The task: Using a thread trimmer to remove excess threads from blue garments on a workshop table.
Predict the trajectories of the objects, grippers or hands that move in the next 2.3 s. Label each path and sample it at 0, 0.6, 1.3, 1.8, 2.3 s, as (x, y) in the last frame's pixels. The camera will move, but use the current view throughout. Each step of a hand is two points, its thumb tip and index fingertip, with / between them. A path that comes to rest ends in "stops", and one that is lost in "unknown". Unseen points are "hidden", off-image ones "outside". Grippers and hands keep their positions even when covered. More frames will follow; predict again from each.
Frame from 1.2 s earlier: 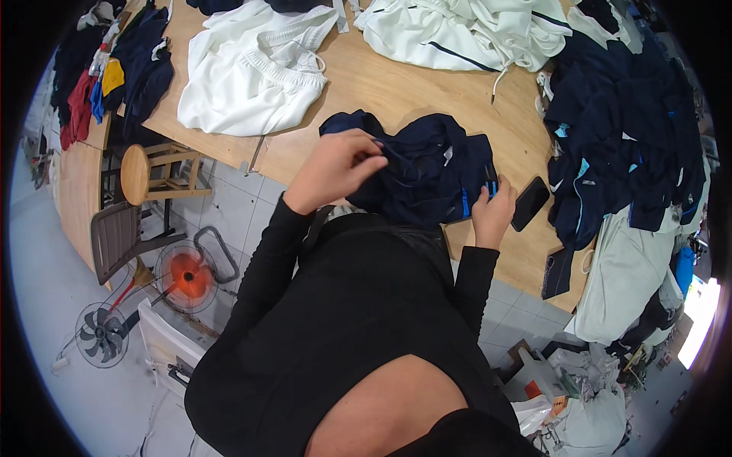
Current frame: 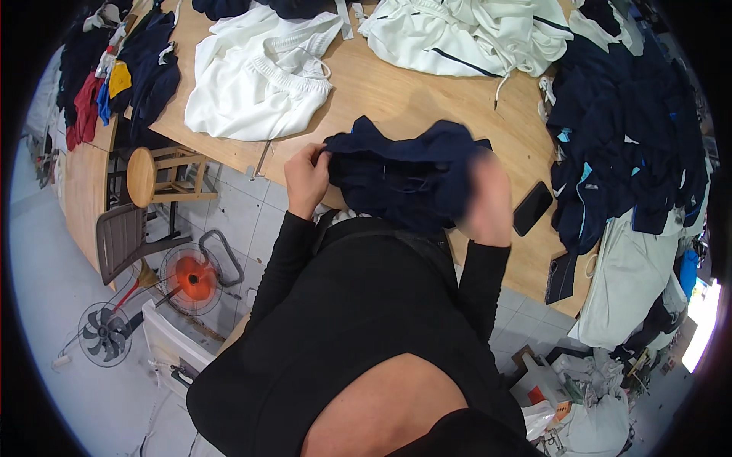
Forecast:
navy blue shorts: (403, 177) (410, 161) (411, 168) (441, 161) (430, 156)
left hand: (331, 154)/(326, 147) (258, 105)/(272, 99) (264, 114)/(267, 121) (290, 105)/(313, 81) (269, 109)/(278, 82)
right hand: (474, 159)/(466, 151) (574, 207)/(568, 186) (583, 211)/(574, 199) (581, 206)/(576, 191) (575, 214)/(567, 189)

